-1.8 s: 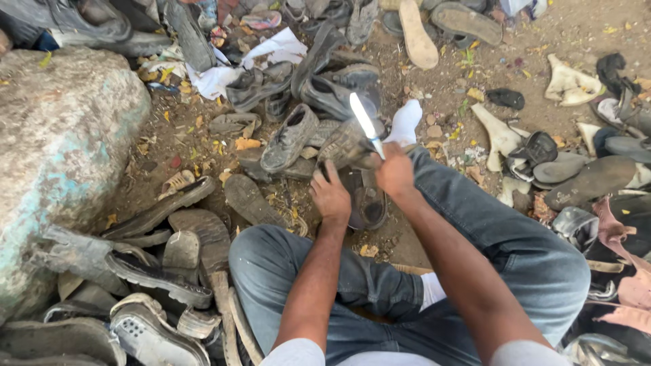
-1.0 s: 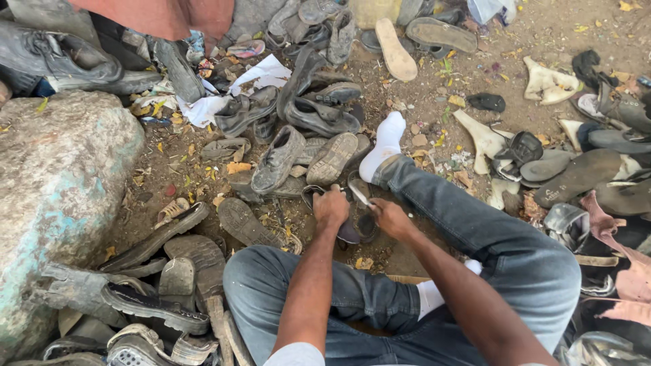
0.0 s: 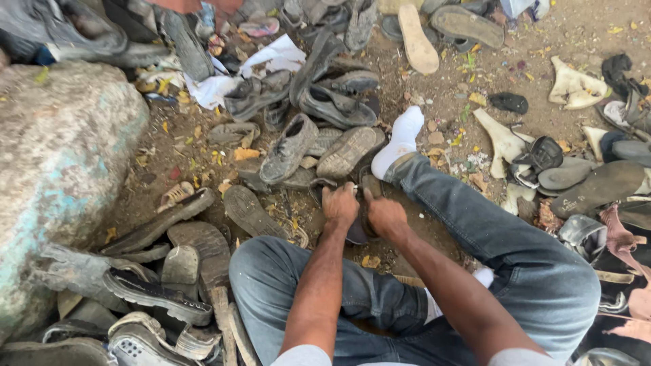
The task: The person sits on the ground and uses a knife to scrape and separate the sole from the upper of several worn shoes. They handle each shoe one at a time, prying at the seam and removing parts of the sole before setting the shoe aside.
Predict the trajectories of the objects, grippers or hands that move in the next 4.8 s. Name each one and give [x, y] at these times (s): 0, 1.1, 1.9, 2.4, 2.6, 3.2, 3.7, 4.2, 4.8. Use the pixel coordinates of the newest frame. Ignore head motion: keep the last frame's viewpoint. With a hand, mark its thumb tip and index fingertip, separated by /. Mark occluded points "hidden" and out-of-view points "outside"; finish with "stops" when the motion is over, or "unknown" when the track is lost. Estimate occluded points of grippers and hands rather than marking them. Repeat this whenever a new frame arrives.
knife with a blue handle: [366, 195] [384, 233] [408, 246] [409, 219] [412, 218] [428, 199] [400, 205] [399, 196] [376, 172]
dark purplish shoe upper: [345, 211] [355, 224] [363, 257] hidden hidden hidden hidden hidden hidden
dark brown shoe sole: [370, 203] [382, 205] [395, 198] [395, 198] [395, 198] [373, 219] hidden hidden hidden
dusty black shoe upper: [288, 148] [288, 148] [288, 148] [288, 148] [288, 148] [288, 148] [300, 135] [315, 192] [360, 221]
worn shoe with a brown treaded sole: [347, 153] [347, 153] [347, 153] [347, 153] [347, 153] [347, 153] [347, 153] [347, 153] [362, 181]
left hand: [358, 189]/[356, 189] [363, 200]/[356, 198] [355, 233]/[345, 227] [613, 268]/[607, 229] [639, 330]/[644, 277] [355, 220]/[355, 214] [320, 142]/[299, 128] [323, 176]/[294, 179] [352, 225]/[347, 223]
right hand: [381, 212]/[372, 192] [402, 250]/[388, 225] [423, 264]/[409, 238] [420, 239]/[416, 221] [422, 239]/[418, 221] [432, 222]/[440, 206] [407, 224]/[413, 216] [405, 217]/[413, 208] [392, 190]/[391, 174]

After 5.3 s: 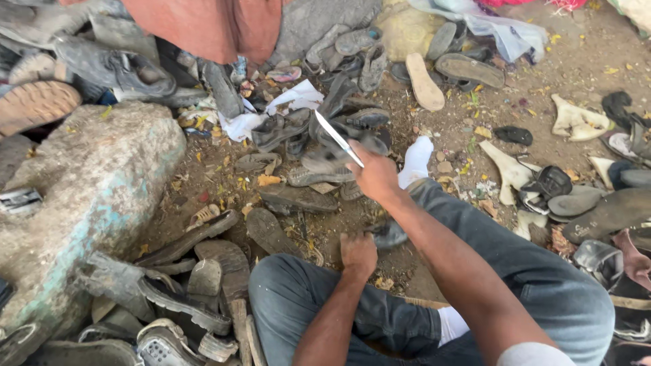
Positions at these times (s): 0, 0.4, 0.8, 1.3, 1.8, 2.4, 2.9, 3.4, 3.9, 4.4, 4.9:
knife with a blue handle: [340, 139] [423, 202] [399, 232] [392, 228] [391, 231] [397, 237] [390, 227] [390, 227] [394, 239] [387, 233] [388, 242]
dusty black shoe upper: [378, 237] [382, 235] [390, 212] [388, 217] stops
left hand: [370, 239]/[368, 237] [371, 239]/[369, 241] [387, 220]/[384, 221] [384, 231]/[386, 230] [386, 229]/[386, 230] [387, 230]/[386, 229] [387, 227]/[385, 227] [386, 226]/[386, 226] [383, 225]/[383, 225] [382, 221]/[380, 219] [377, 224]/[375, 220]
right hand: [350, 165]/[353, 144] [421, 224]/[421, 229] [415, 244]/[417, 248] [400, 241]/[402, 245] [402, 242]/[404, 243] [408, 258]/[410, 247] [405, 252]/[408, 249] [403, 254]/[404, 248] [399, 256]/[401, 247] [395, 254]/[397, 246] [377, 238]/[388, 246]

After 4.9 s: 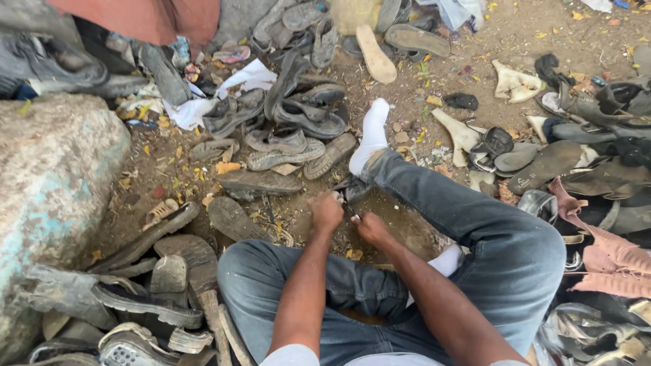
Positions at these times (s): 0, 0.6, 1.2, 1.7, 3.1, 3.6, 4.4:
knife with a blue handle: [353, 215] [362, 214] [352, 220] [365, 230] [366, 228] [369, 236] [368, 207]
dusty black shoe upper: [349, 192] [351, 193] [350, 196] [360, 201] [367, 202] [369, 208] [331, 189]
left hand: [341, 199]/[339, 196] [355, 200]/[350, 201] [355, 200]/[350, 200] [370, 198]/[370, 201] [367, 178]/[368, 181] [365, 217]/[365, 216] [373, 184]/[367, 179]
right hand: [342, 212]/[353, 219] [356, 215]/[368, 230] [346, 227]/[354, 236] [356, 236]/[365, 244] [357, 228]/[352, 238] [362, 243]/[365, 253] [361, 211]/[367, 218]

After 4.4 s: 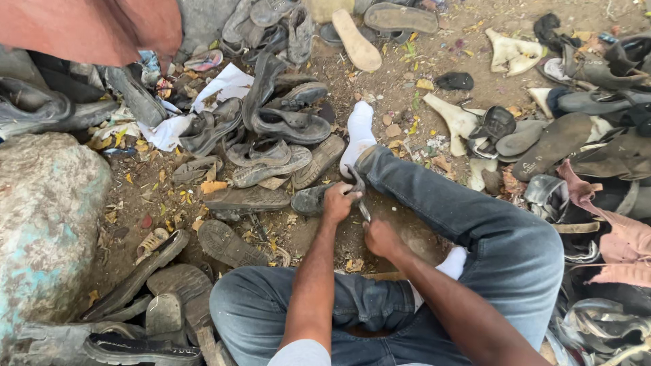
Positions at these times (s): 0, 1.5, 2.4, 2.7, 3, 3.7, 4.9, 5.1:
knife with a blue handle: [364, 212] [358, 209] [355, 212] [352, 210] [352, 217] [343, 234] [354, 242] [363, 240]
dusty black shoe upper: [323, 198] [336, 192] [333, 207] [333, 206] [334, 205] [329, 204] [333, 191] [341, 190]
left hand: [367, 188]/[360, 182] [354, 194]/[346, 190] [351, 191]/[345, 186] [349, 193]/[344, 188] [348, 191]/[344, 187] [339, 186]/[339, 182] [350, 202]/[318, 195] [359, 204]/[328, 202]
right hand: [357, 218]/[365, 223] [355, 213]/[361, 217] [351, 217]/[357, 220] [349, 218]/[356, 225] [349, 227]/[362, 236] [338, 246]/[345, 250] [347, 246]/[361, 262] [352, 247]/[362, 258]

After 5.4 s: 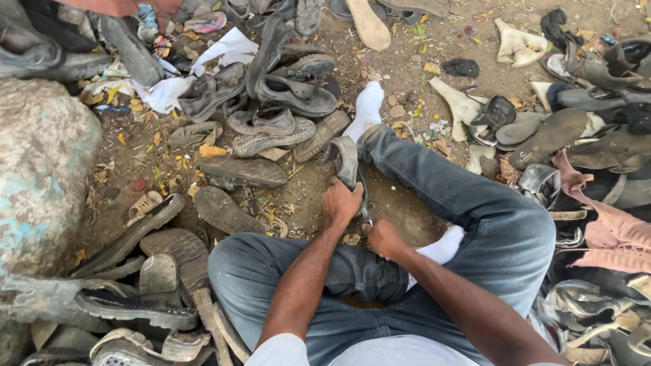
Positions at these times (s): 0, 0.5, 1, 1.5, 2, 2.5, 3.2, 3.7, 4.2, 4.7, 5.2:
knife with a blue handle: [367, 220] [368, 225] [373, 220] [366, 213] [370, 188] [352, 181] [364, 201] [369, 210] [375, 213] [389, 183] [368, 215]
dusty black shoe upper: [346, 168] [338, 164] [337, 167] [330, 187] [334, 194] [331, 196] [332, 201] [332, 205] [311, 197] [321, 192] [300, 197]
black sole with white stitching: [362, 190] [365, 187] [370, 181] [362, 181] [361, 176] [360, 179] [360, 183] [360, 184] [368, 171] [364, 169] [343, 178]
left hand: [362, 181]/[335, 182] [361, 173]/[342, 184] [364, 173]/[359, 190] [332, 190]/[312, 187] [346, 174]/[341, 178] [346, 182]/[340, 183] [345, 185]/[340, 185] [344, 189]/[338, 188] [315, 176]/[307, 177] [327, 175]/[320, 175] [347, 188]/[339, 170]
right hand: [363, 226]/[372, 238] [360, 228]/[366, 227] [363, 226]/[372, 224] [363, 228]/[372, 218] [368, 193]/[367, 171] [355, 185]/[347, 164] [376, 216]/[363, 193] [378, 224]/[380, 224] [395, 234]/[391, 215] [405, 203]/[403, 202] [377, 225]/[373, 210]

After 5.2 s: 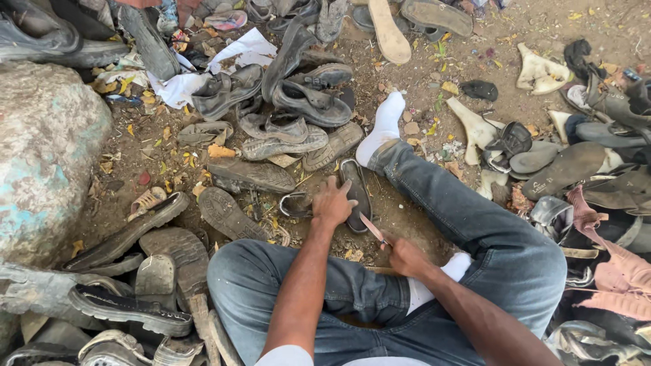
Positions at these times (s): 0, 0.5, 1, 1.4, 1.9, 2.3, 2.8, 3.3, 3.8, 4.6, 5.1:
knife with a blue handle: [373, 230] [375, 208] [365, 209] [362, 217] [357, 215] [367, 200] [380, 181] [364, 190] [156, 150] [44, 180] [38, 233]
black sole with white stitching: [355, 195] [355, 195] [355, 195] [355, 195] [355, 195] [348, 194] [330, 190] hidden hidden hidden hidden
left hand: [354, 201]/[348, 181] [343, 196]/[345, 176] [339, 194]/[338, 168] [341, 187]/[333, 176] [483, 201]/[493, 175] [391, 178]/[371, 162] [321, 184]/[318, 194] [248, 192]/[237, 182] [260, 155]/[263, 161] [265, 152]/[254, 162] [262, 152]/[245, 162]
right hand: [381, 241]/[378, 225] [386, 232]/[384, 218] [372, 225]/[372, 210] [373, 228]/[375, 229] [366, 234]/[369, 236] [371, 231]/[369, 220] [383, 201]/[387, 182] [373, 211]/[372, 196] [194, 172]/[176, 151] [66, 205]/[61, 187] [77, 228]/[68, 225]

